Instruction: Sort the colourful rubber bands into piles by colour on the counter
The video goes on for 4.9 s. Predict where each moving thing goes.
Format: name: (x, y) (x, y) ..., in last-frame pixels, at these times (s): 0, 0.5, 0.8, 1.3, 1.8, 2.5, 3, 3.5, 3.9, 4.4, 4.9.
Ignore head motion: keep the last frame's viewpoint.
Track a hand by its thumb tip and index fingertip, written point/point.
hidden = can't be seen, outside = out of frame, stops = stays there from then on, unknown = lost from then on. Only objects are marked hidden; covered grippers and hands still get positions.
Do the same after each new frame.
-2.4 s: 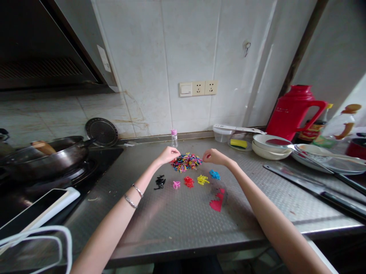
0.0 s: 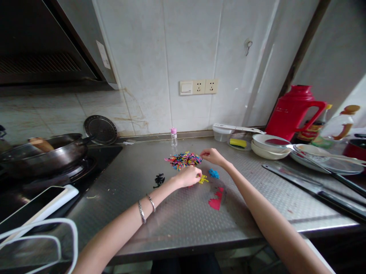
pink rubber band: hidden (200, 164) (199, 163) (184, 167) (177, 180) hidden hidden hidden hidden hidden hidden
blue rubber band: hidden hidden hidden hidden hidden (173, 166) (173, 166) (180, 159) (198, 163) (213, 173) hidden
left hand: (199, 178)/(201, 179) (190, 153)/(189, 161) (174, 145)/(174, 153) (173, 147)/(172, 154) (175, 153)/(175, 155) (172, 167)/(174, 167) (172, 167)/(173, 168) (180, 159)/(180, 160) (198, 165)/(198, 166) (213, 173)/(213, 172) (192, 158)/(193, 158)
right hand: (203, 157)/(200, 157) (202, 164)/(201, 162) (201, 163)/(201, 163) (186, 167)/(185, 169) (179, 179)/(179, 181) (193, 160)/(196, 163) (194, 160)/(197, 163) (197, 157)/(198, 159) (205, 153)/(206, 155) (206, 154)/(206, 156) (208, 156)/(205, 156)

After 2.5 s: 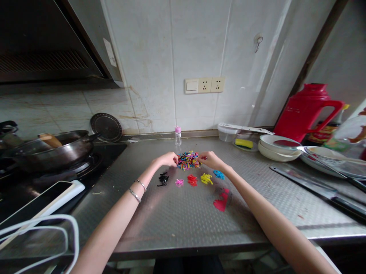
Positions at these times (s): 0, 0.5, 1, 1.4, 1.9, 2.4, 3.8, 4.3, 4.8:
blue rubber band: (177, 165) (177, 165) (184, 158) (203, 163) (218, 173) hidden hidden hidden hidden
black rubber band: hidden hidden hidden hidden hidden hidden (204, 159) (205, 159) (205, 150)
left hand: (176, 166)/(178, 166) (176, 166)/(177, 166) (184, 158)/(184, 159) (203, 165)/(202, 166) (217, 173)/(218, 172) (197, 157)/(198, 157) (175, 158)/(176, 158) stops
right hand: (198, 159)/(200, 163) (199, 159)/(202, 163) (202, 156)/(202, 159) (210, 152)/(211, 155) (211, 153)/(211, 155) (213, 156)/(210, 156) (206, 160)/(205, 160) (207, 159)/(207, 159) (206, 151)/(207, 152)

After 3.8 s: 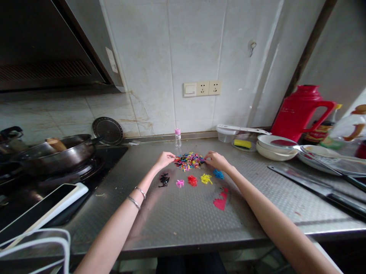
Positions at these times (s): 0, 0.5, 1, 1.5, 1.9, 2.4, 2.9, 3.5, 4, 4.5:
black rubber band: (204, 160) (205, 160) (205, 152) (204, 147) (199, 152) (162, 178) hidden hidden hidden hidden
right hand: (206, 161)/(205, 161) (207, 160)/(207, 160) (206, 151)/(206, 153) (206, 148)/(205, 148) (199, 152)/(198, 154) (164, 177)/(163, 178) (178, 166)/(173, 164) (205, 160)/(202, 159) stops

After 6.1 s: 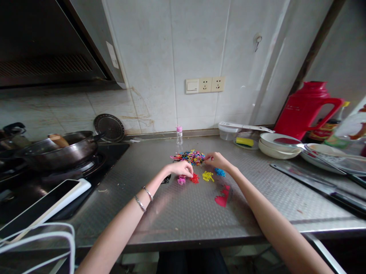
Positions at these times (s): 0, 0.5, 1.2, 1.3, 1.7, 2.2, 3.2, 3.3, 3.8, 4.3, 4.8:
yellow rubber band: hidden (203, 161) (209, 160) (210, 165) (208, 171) hidden hidden hidden hidden hidden hidden
pink rubber band: hidden hidden hidden hidden hidden (180, 165) (181, 178) (181, 178) hidden hidden hidden
pink rubber band: hidden hidden hidden hidden hidden hidden hidden hidden (199, 165) (201, 161) (184, 178)
left hand: (194, 179)/(192, 178) (191, 166)/(189, 168) (184, 162)/(183, 164) (183, 161)/(182, 163) (181, 163)/(182, 163) (181, 166)/(181, 166) (181, 180)/(180, 178) (181, 178)/(181, 177) (182, 164)/(182, 165) (181, 162)/(180, 164) (182, 161)/(181, 164)
right hand: (206, 161)/(205, 161) (205, 161)/(204, 162) (210, 159)/(210, 160) (211, 164)/(210, 166) (210, 169)/(208, 170) (211, 161)/(210, 162) (208, 163)/(206, 164) (206, 164)/(205, 165) (201, 165)/(201, 166) (203, 160)/(202, 161) (187, 177)/(185, 178)

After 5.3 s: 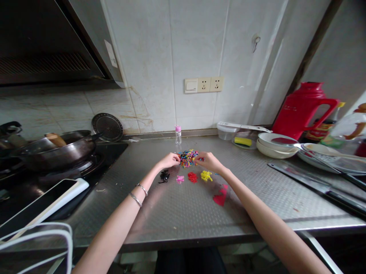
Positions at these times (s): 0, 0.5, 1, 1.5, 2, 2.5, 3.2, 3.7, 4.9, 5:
red rubber band: hidden hidden (178, 157) (177, 157) (176, 157) (193, 163) hidden hidden hidden hidden
left hand: (182, 164)/(181, 164) (182, 166)/(181, 166) (179, 158)/(179, 159) (177, 158)/(178, 159) (177, 157)/(177, 159) (194, 162)/(193, 163) (200, 165)/(200, 162) (177, 150)/(178, 151) stops
right hand: (195, 161)/(194, 162) (204, 157)/(203, 159) (204, 157)/(204, 159) (205, 158)/(204, 159) (205, 158)/(204, 159) (205, 158)/(205, 159) (206, 159)/(205, 159) (206, 160)/(203, 156) (205, 152)/(205, 153) (202, 154)/(200, 154)

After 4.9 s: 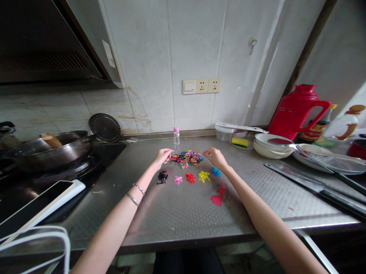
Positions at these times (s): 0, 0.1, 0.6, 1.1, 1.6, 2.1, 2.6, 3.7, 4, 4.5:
pink rubber band: (203, 154) (200, 154) (179, 179) hidden hidden hidden hidden hidden hidden hidden
red rubber band: hidden hidden hidden hidden (175, 164) (175, 162) (188, 173) hidden hidden hidden
left hand: (173, 151)/(175, 152) (173, 152)/(175, 152) (173, 153)/(175, 154) (175, 160)/(175, 161) (177, 165)/(176, 165) (176, 162)/(175, 162) (190, 172)/(189, 173) (177, 155)/(176, 159) stops
right hand: (203, 153)/(203, 154) (200, 154)/(198, 154) (181, 179)/(180, 180) (191, 164)/(190, 166) (199, 159)/(200, 161) (200, 159)/(200, 161) (203, 159)/(202, 160) (202, 160)/(201, 160) (203, 158)/(202, 159) (204, 157)/(203, 158)

